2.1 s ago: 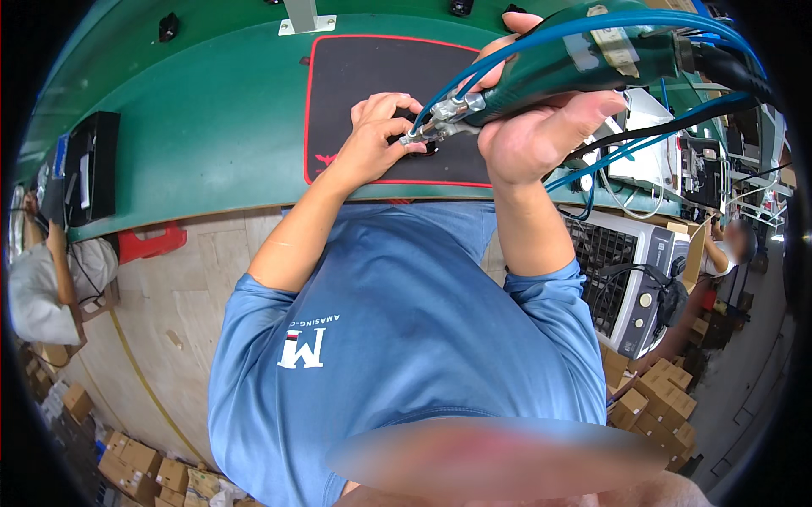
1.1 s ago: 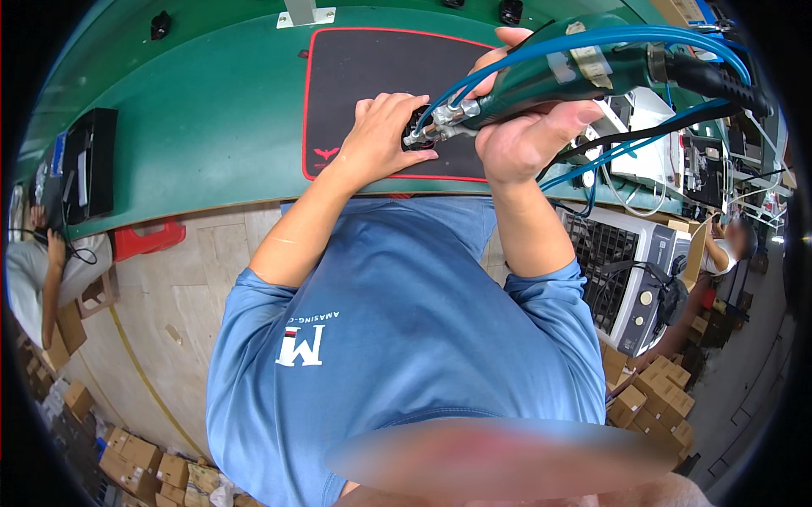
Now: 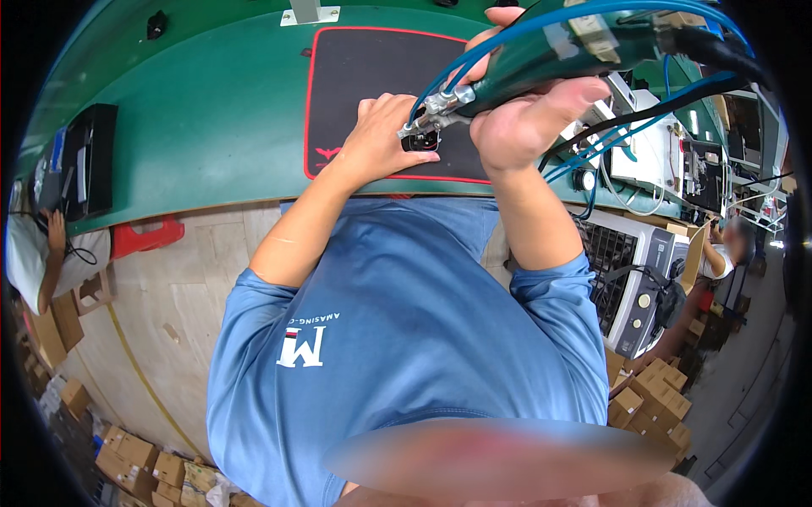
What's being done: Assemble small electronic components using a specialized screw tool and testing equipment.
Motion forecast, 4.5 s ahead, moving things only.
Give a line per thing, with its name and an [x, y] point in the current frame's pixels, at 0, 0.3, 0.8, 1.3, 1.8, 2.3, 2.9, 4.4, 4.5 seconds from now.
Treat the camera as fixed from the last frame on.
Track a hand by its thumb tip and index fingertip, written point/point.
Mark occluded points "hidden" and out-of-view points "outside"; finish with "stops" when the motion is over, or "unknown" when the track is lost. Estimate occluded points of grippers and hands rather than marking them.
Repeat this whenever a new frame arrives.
green electric screwdriver with blue hoses: [546, 53] [531, 61] [532, 65] [668, 81] [614, 107] [605, 83] [553, 73] [525, 54] [526, 54]
small black electronic component: [421, 136] [417, 135] [418, 137] [418, 92] [370, 23] outside stops
small black electronic component: [464, 1] [464, 1] [464, 1] [464, 1] [464, 1] [440, 65] [425, 128] stops
left hand: [433, 159]/[427, 102] [433, 159]/[425, 106] [432, 161]/[423, 107] [418, 123]/[425, 65] [394, 6]/outside [424, 104]/[422, 50] [430, 157]/[430, 103] stops
right hand: [633, 122]/[529, 9] [598, 111]/[480, 18] [596, 121]/[481, 24] [729, 180]/[642, 7] [646, 148]/[576, 69] [652, 131]/[556, 33] [611, 124]/[504, 28] [586, 92]/[476, 20] [583, 93]/[476, 20]

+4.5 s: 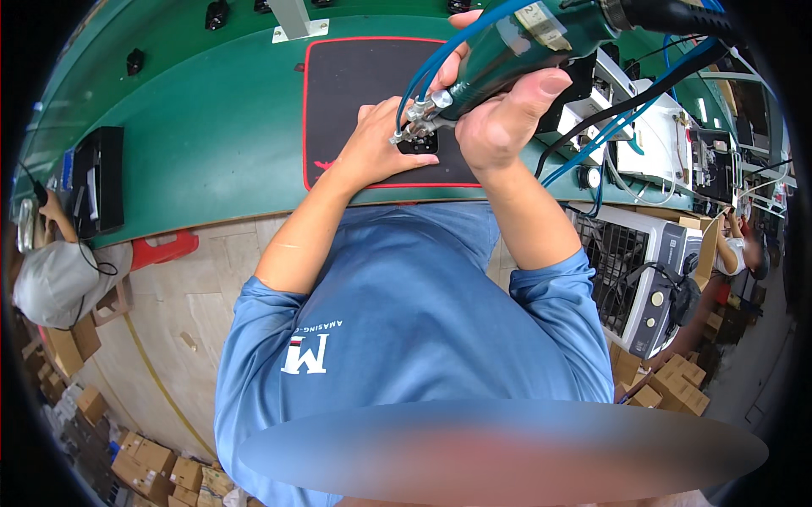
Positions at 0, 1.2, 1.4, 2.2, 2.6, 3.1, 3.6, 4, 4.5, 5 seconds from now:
green electric screwdriver with blue hoses: [510, 53] [623, 109] [614, 110] [549, 68] [545, 71] [567, 43] [511, 55] [584, 35] [628, 122] [632, 131]
small black electronic component: [419, 139] outside stops
small black electronic component: hidden outside [446, 12] [414, 137] [414, 134] [414, 139] [415, 142] [414, 132] outside outside
small black electronic component: [556, 7] [556, 7] [556, 7] [556, 7] [556, 7] [556, 7] [556, 7] [556, 7] [556, 7] outside
left hand: [433, 164]/[426, 105] [449, 27]/outside [447, 40]/outside [435, 169]/[425, 106] [435, 166]/[425, 105] [435, 167]/[422, 106] [435, 169]/[421, 105] [429, 163]/[422, 101] [409, 12]/outside [484, 37]/[465, 4]
right hand: [571, 90]/[460, 22] [652, 152]/[581, 72] [644, 150]/[567, 71] [615, 125]/[493, 26] [602, 128]/[475, 40] [686, 121]/outside [598, 112]/[470, 18] [683, 110]/outside [663, 164]/[588, 82] [657, 173]/[596, 91]

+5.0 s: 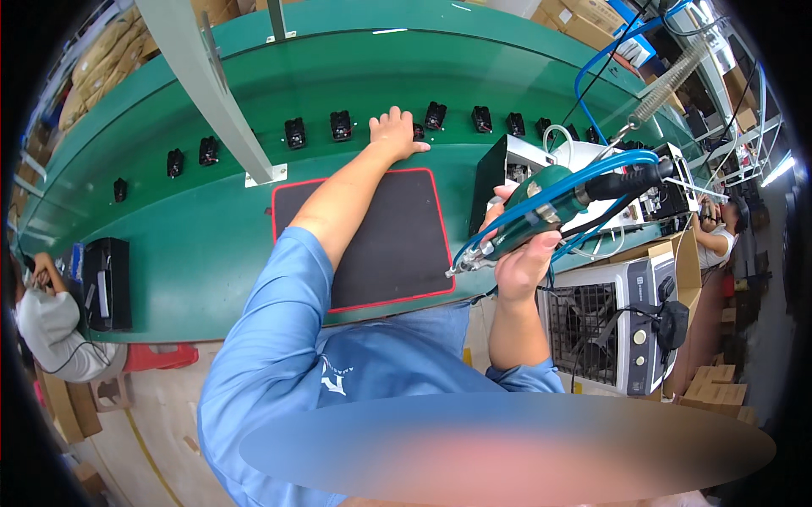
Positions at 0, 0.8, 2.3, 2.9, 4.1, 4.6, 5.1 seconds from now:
green electric screwdriver with blue hoses: [535, 210] [428, 182] [401, 176] [418, 170] [404, 186] [564, 149] [535, 204]
small black electronic component: [416, 131] [349, 256] [347, 271] [345, 271] [346, 272] [352, 226] hidden
left hand: [425, 149]/[404, 121] [378, 268]/[371, 234] [384, 275]/[368, 230] [384, 275]/[371, 227] [388, 277]/[373, 230] [385, 237]/[380, 178] [381, 134]/[391, 88]
right hand: [560, 241]/[503, 184] [487, 203]/[389, 151] [468, 188]/[366, 150] [494, 178]/[388, 121] [450, 213]/[360, 174] [640, 196]/[517, 93] [560, 234]/[495, 180]

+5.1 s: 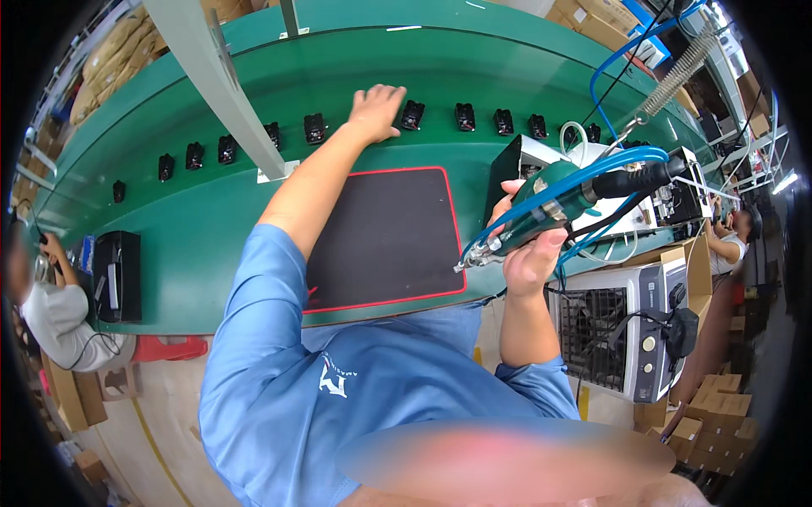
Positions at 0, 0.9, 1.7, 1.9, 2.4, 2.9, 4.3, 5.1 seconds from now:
green electric screwdriver with blue hoses: [546, 207] [434, 190] [443, 192] [439, 198] [423, 182] [422, 188] [528, 175] [446, 154]
small black electronic component: [412, 115] [381, 262] [382, 261] [381, 260] [384, 264] [384, 265] [374, 112] [374, 112]
small black electronic component: [464, 117] [464, 117] [464, 117] [464, 117] [464, 117] [464, 117] [464, 117] [365, 269]
left hand: [393, 133]/[402, 88] [404, 279]/[390, 231] [404, 277]/[391, 229] [404, 277]/[392, 230] [404, 279]/[391, 234] [406, 280]/[393, 230] [421, 138]/[425, 90] [394, 280]/[378, 227]
right hand: [570, 238]/[506, 182] [500, 220]/[398, 155] [492, 226]/[410, 160] [481, 233]/[396, 178] [534, 232]/[409, 135] [454, 214]/[388, 162] [548, 208]/[485, 161] [504, 179]/[407, 128]

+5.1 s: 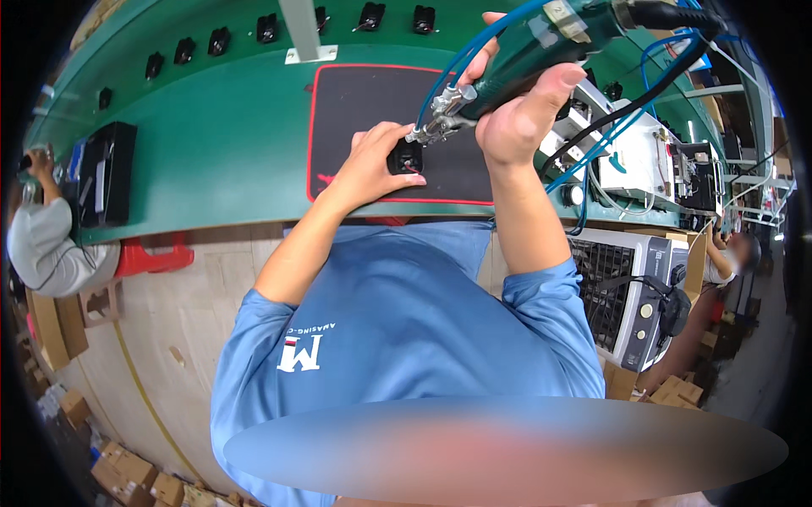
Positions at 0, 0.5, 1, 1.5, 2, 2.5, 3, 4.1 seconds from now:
green electric screwdriver with blue hoses: [533, 49] [508, 79] [510, 85] [496, 82] [499, 71] [486, 79] [475, 77] [592, 129]
left hand: [419, 184]/[411, 127] [426, 185]/[420, 134] [424, 186]/[419, 133] [424, 185]/[416, 132] [423, 187]/[413, 134] [424, 187]/[414, 134] [421, 187]/[411, 136] [445, 59]/[452, 14]
right hand: [592, 86]/[490, 19] [571, 109]/[478, 44] [571, 116]/[484, 49] [555, 109]/[456, 60] [564, 96]/[462, 41] [549, 107]/[445, 52] [527, 100]/[431, 57] [602, 161]/[560, 97]

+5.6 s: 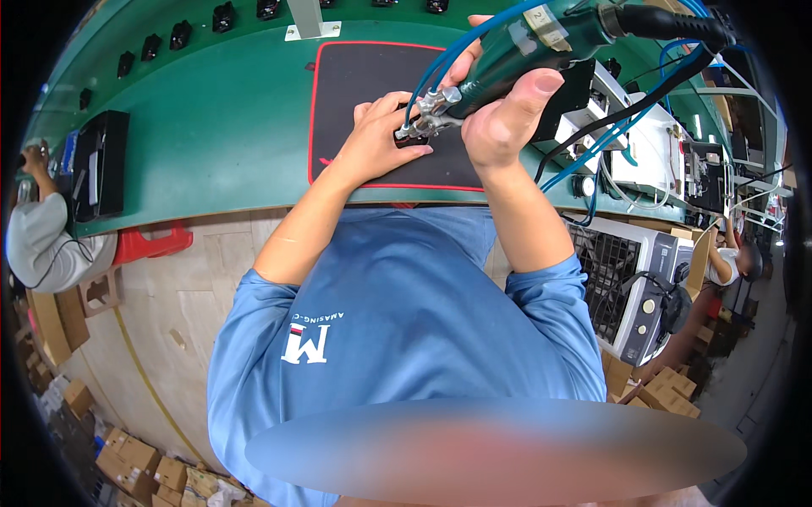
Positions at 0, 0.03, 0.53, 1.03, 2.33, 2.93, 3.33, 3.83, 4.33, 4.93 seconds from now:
green electric screwdriver with blue hoses: [514, 58] [514, 58] [504, 54] [505, 47] [642, 106] [630, 137] [621, 128] [546, 73] stops
small black electronic component: [411, 133] [411, 133] [412, 133] [414, 134] [455, 66] [470, 10] [470, 10] [470, 10] hidden hidden
small black electronic component: [589, 26] [589, 26] [589, 26] [589, 26] [589, 26] [529, 29] [490, 77] [425, 140] stops
left hand: [425, 154]/[425, 110] [425, 154]/[425, 111] [427, 152]/[426, 108] [426, 159]/[421, 103] [456, 92]/[467, 41] [513, 51]/[523, 14] [457, 114]/[467, 71] [431, 170]/[430, 115] stops
right hand: [574, 94]/[475, 19] [573, 94]/[476, 19] [567, 93]/[468, 25] [571, 81]/[462, 19] [678, 160]/[584, 57] [652, 177]/[585, 100] [631, 163]/[582, 93] [608, 117]/[492, 31] [606, 116]/[499, 33] [601, 122]/[492, 39]

